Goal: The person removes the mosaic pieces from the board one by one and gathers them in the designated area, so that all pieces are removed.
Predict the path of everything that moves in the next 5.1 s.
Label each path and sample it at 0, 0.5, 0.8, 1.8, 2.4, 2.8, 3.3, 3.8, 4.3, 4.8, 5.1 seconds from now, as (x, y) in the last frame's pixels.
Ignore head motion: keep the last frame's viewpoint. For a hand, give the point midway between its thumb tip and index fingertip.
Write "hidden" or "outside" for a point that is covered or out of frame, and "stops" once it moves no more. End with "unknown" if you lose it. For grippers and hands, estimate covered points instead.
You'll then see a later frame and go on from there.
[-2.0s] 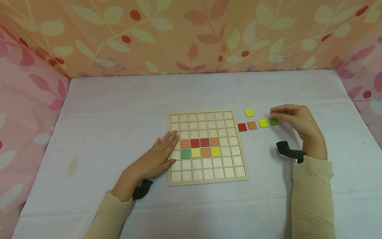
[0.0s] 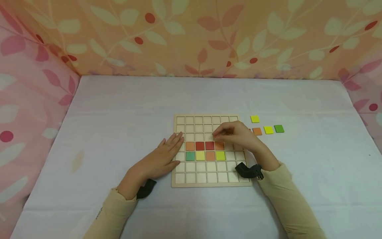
orange square tile: (190, 146) (190, 146) (190, 146) (190, 146) (190, 146) (191, 144) (195, 143) (201, 143) (206, 143) (217, 143) (225, 143)
right hand: (214, 138) (200, 142) (194, 143) (190, 146) (189, 145) (191, 142) (196, 140) (201, 141) (206, 140) (218, 140) (226, 141)

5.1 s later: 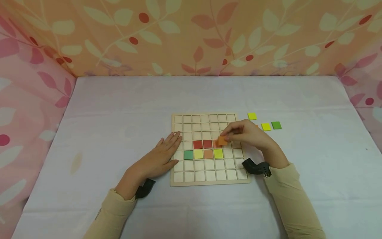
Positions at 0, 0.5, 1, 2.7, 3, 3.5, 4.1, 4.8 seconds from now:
orange square tile: (222, 141) (225, 139) (232, 138) (249, 140) stops
right hand: (223, 139) (226, 137) (233, 136) (250, 139) (251, 138) (250, 137) (246, 134) (225, 135)

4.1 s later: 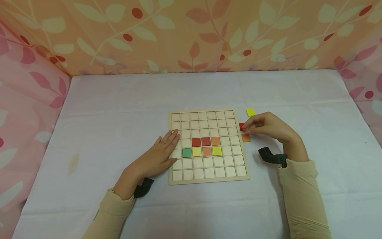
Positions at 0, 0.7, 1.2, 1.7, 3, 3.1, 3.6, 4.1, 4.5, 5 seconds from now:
red square tile: (196, 142) (196, 142) (196, 142) (196, 142) (196, 143) (196, 142) (197, 143) (198, 141) (200, 140) (205, 139)
right hand: (245, 131) (223, 133) (211, 135) (205, 138) (197, 142) (196, 142) (196, 142) (198, 140) (201, 138) (206, 137)

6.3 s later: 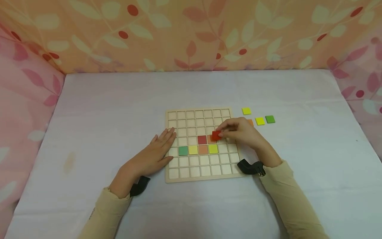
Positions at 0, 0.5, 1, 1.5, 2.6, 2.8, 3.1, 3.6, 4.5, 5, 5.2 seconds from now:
red square tile: (216, 135) (224, 133) (228, 132) (233, 132) (247, 132) (249, 131) stops
right hand: (218, 134) (225, 131) (230, 131) (235, 131) (249, 130) (251, 130) (253, 129) (255, 130) (257, 130) (252, 127) (247, 127)

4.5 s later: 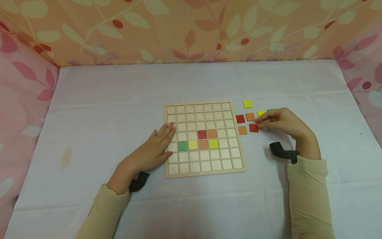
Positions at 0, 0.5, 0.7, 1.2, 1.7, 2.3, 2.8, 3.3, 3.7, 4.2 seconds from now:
right hand: (258, 124) (253, 122) (249, 122) (237, 125) (224, 130) (211, 132) (203, 132) stops

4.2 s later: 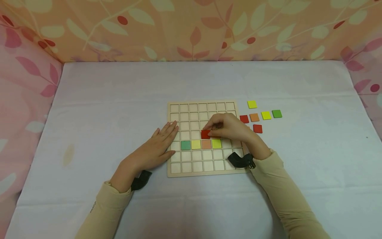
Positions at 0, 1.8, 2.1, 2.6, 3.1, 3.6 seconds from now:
red square tile: (205, 134) (222, 130) (224, 129) (232, 127) (238, 127) (242, 127)
right hand: (206, 133) (223, 128) (226, 127) (233, 126) (240, 124) (243, 124)

